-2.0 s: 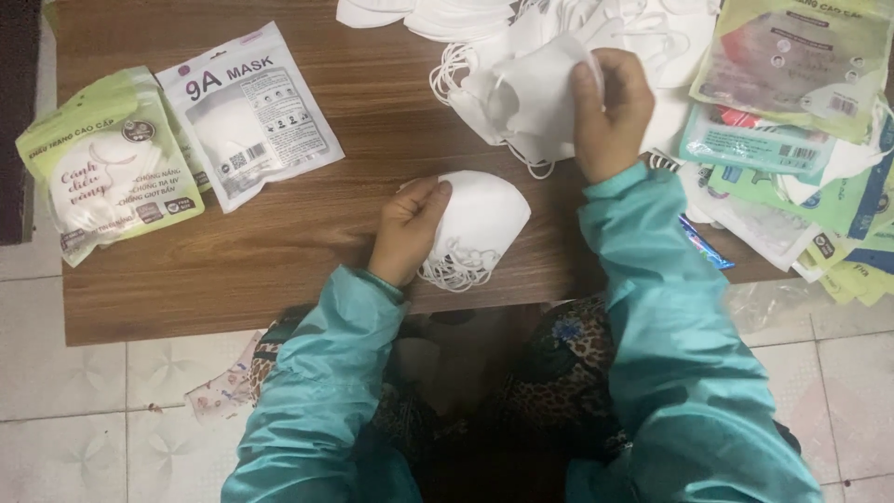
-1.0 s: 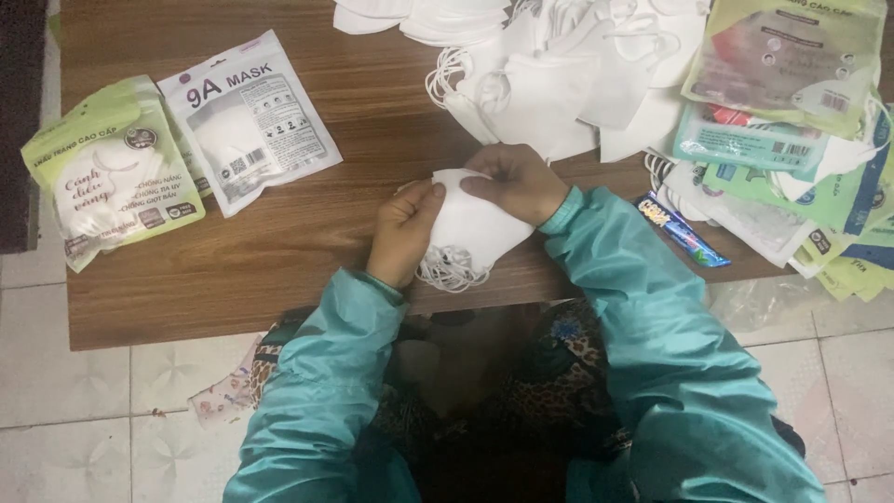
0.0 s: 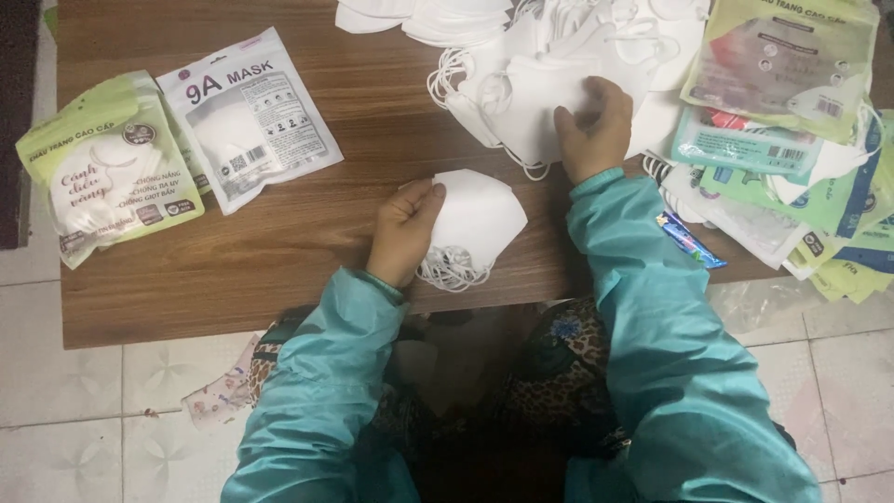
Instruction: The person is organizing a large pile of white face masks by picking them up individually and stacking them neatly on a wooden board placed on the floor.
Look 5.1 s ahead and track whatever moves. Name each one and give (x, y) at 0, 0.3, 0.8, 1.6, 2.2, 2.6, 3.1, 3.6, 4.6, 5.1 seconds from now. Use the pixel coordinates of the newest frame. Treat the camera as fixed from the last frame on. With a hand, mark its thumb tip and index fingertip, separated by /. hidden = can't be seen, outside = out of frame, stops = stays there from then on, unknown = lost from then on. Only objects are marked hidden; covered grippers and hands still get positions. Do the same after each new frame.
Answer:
thick stack of white masks: (471, 228) (471, 227) (471, 228) (466, 242) (469, 226) (470, 227) (469, 227) (470, 227) (464, 247) (471, 228)
white folded face mask: (538, 98) (538, 100) (518, 105) (478, 214) (475, 216) (475, 217) (475, 217) (476, 218) hidden hidden
white folded face mask: hidden hidden hidden (534, 102) (534, 102) (534, 102) (527, 109) (501, 109) (480, 211) (478, 218)
right hand: (565, 114)/(591, 80) (562, 118)/(585, 84) (554, 109)/(557, 107) (484, 179)/(482, 174) (513, 139)/(515, 131) (543, 128)/(561, 97) (536, 140)/(545, 125) (526, 123)/(546, 107) (487, 184)/(485, 180) (495, 167)/(499, 154)

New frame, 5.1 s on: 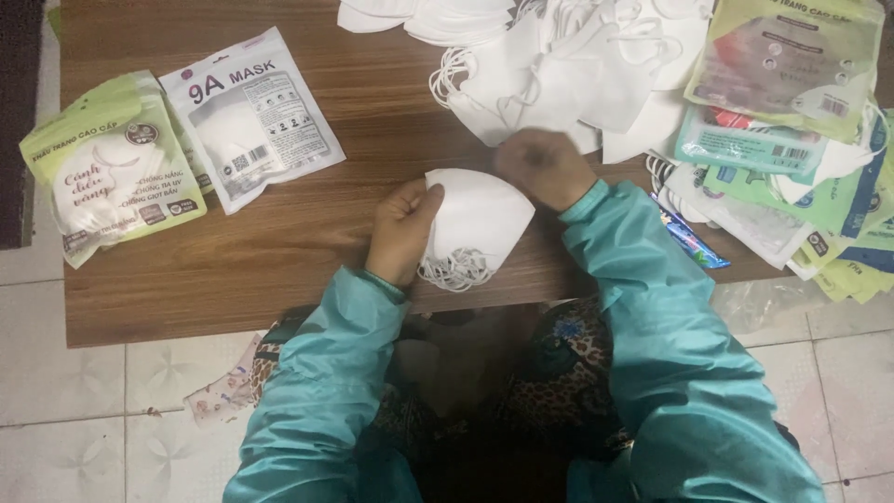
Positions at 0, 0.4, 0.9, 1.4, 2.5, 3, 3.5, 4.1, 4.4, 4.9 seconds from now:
thick stack of white masks: (471, 228) (473, 227) (472, 229) (470, 242) (474, 213) (499, 182) (503, 196) (519, 181) stops
small stack of white masks: hidden hidden hidden hidden hidden hidden (464, 149) (470, 152) (444, 179) (450, 211)
white folded face mask: (563, 92) (557, 92) (581, 66) (491, 218) hidden hidden hidden hidden hidden hidden
left hand: (437, 189)/(441, 186) (439, 188)/(443, 187) (436, 203)/(426, 156) (414, 170)/(441, 177) (438, 206)/(436, 200) (478, 167)/(473, 159) (426, 150)/(430, 141) (426, 149)/(429, 127) (429, 172)/(429, 154) (424, 189)/(436, 183)
right hand: (495, 167)/(499, 154) (552, 115)/(572, 99) (563, 107)/(566, 85) (505, 195)/(496, 189) (477, 232)/(463, 211) (503, 182)/(499, 167) (517, 145)/(523, 113) (515, 177)/(540, 131) (530, 175)/(533, 161) (490, 200)/(490, 188)

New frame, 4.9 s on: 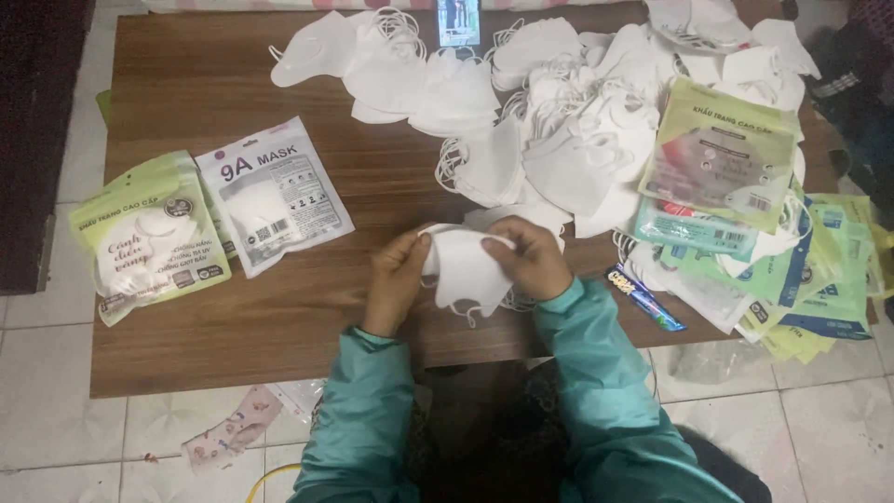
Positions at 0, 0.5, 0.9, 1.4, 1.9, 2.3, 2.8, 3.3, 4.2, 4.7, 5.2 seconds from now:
small stack of white masks: (447, 257) (461, 260) (450, 250) (451, 252) (428, 238) (435, 256) (461, 269) (437, 249) (437, 256) (456, 272) (456, 270)
white folded face mask: (471, 268) (464, 263) (453, 251) (454, 253) hidden hidden hidden hidden hidden hidden hidden
white folded face mask: hidden hidden hidden (512, 242) (519, 234) (477, 263) (467, 273) (440, 250) hidden hidden hidden
white folded face mask: hidden hidden hidden hidden hidden hidden hidden (503, 241) (492, 262) (470, 273) (457, 271)
left hand: (423, 237)/(435, 230) (441, 236)/(454, 239) (423, 230)/(439, 230) (423, 232)/(435, 231) (405, 227)/(416, 220) (424, 236)/(437, 233) (436, 240)/(446, 239) (406, 229)/(419, 231) (423, 234)/(434, 234) (437, 244)/(446, 243) (431, 241)/(443, 240)
right hand: (485, 246)/(485, 235) (473, 239)/(475, 232) (505, 249)/(523, 197) (515, 244)/(523, 216) (541, 212)/(544, 208) (493, 233)/(492, 228) (480, 245)/(479, 238) (505, 257)/(514, 216) (497, 237)/(499, 220) (476, 247)/(475, 231) (473, 239)/(471, 234)

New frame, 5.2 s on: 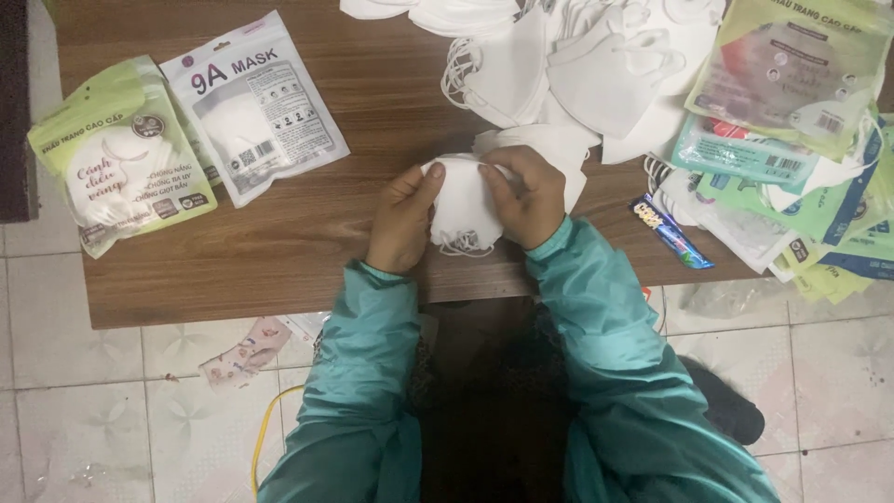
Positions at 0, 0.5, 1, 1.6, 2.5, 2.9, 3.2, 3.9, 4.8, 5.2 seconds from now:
small stack of white masks: (464, 203) (441, 181) (467, 202) (449, 179) stops
white folded face mask: hidden (500, 169) (471, 207) (453, 182) hidden hidden hidden hidden hidden hidden
white folded face mask: hidden hidden hidden hidden (522, 179) (522, 179) (517, 181) (526, 175) (500, 211) (476, 203)
left hand: (436, 169)/(449, 167) (419, 160)/(427, 153) (440, 168)/(451, 153) (436, 179)/(447, 159) (431, 172)/(439, 156) (433, 171)/(439, 155) (435, 171)/(439, 156) (435, 171)/(440, 158) (452, 171)/(443, 162) (448, 185)/(450, 177)
right hand: (484, 167)/(481, 161) (534, 142)/(532, 136) (489, 168)/(492, 163) (513, 179)/(528, 129) (542, 163)/(543, 154) (526, 183)/(531, 151) (524, 184)/(530, 165) (545, 152)/(537, 145) (502, 190)/(501, 180) (489, 174)/(484, 161)

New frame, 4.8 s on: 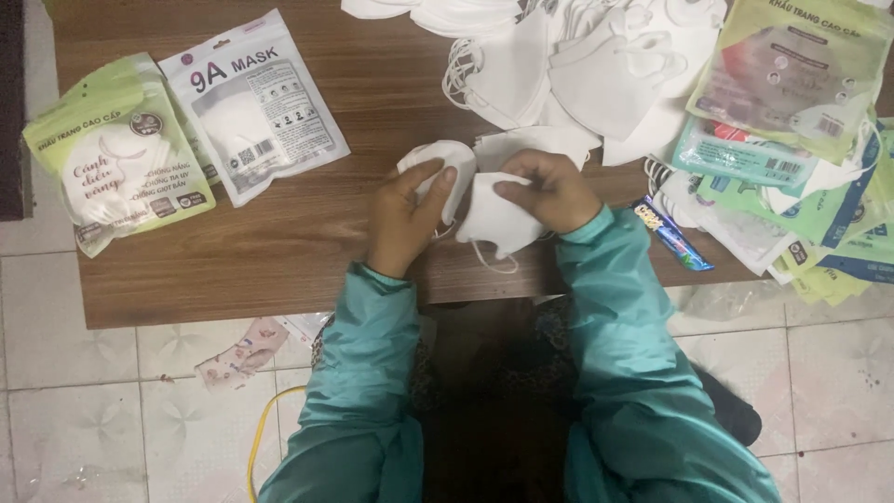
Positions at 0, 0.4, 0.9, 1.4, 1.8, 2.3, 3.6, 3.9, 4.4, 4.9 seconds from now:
small stack of white masks: (440, 175) (444, 175) (442, 179) (442, 179) (439, 174) (443, 183) (455, 198) (432, 175) stops
white folded face mask: (499, 212) (474, 204) (457, 191) (458, 191) (455, 187) hidden hidden hidden hidden hidden
white folded face mask: hidden hidden hidden (519, 177) (533, 166) (506, 244) (478, 219) (439, 182) (443, 184) hidden
left hand: (451, 172)/(442, 163) (447, 186)/(449, 178) (430, 173)/(432, 169) (429, 173)/(433, 168) (424, 169)/(425, 163) (435, 179)/(439, 174) (460, 198)/(458, 196) (416, 169)/(418, 166) stops
right hand: (500, 191)/(499, 181) (488, 175)/(482, 162) (525, 170)/(535, 130) (533, 146)/(531, 140) (564, 138)/(565, 132) (503, 195)/(502, 192) (482, 187)/(481, 181) (527, 169)/(533, 141) (536, 172)/(544, 146) (531, 159)/(538, 148)

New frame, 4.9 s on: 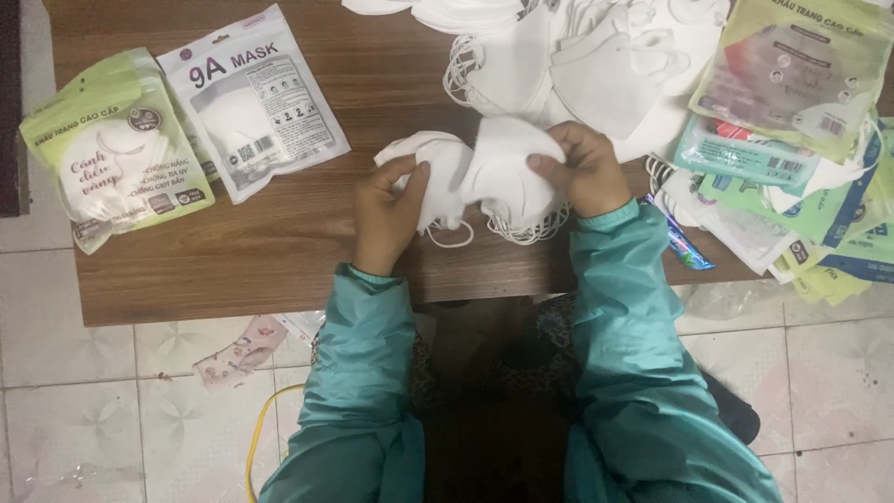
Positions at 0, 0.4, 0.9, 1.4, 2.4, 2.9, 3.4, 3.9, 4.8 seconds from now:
small stack of white masks: (433, 173) (423, 156) (454, 181) (440, 176) (440, 172) (437, 172) (432, 167) stops
white folded face mask: (510, 168) (473, 188) (469, 200) (452, 186) (452, 181) (449, 180) (442, 174) hidden hidden
white folded face mask: hidden hidden hidden hidden (520, 172) (518, 171) (521, 166) (465, 196) (441, 175)
left hand: (415, 163)/(420, 160) (432, 171)/(438, 168) (440, 175)/(442, 169) (422, 166)/(425, 161) (419, 165)/(420, 157) (417, 163)/(420, 154) (409, 158)/(411, 150) (436, 171)/(438, 165) (408, 161)/(409, 151)
right hand: (532, 159)/(540, 148) (497, 178)/(503, 168) (483, 188)/(488, 176) (524, 177)/(535, 130) (535, 166)/(536, 142) (540, 150)/(542, 144) (548, 142)/(552, 123) (476, 169)/(475, 153) (521, 166)/(531, 126)

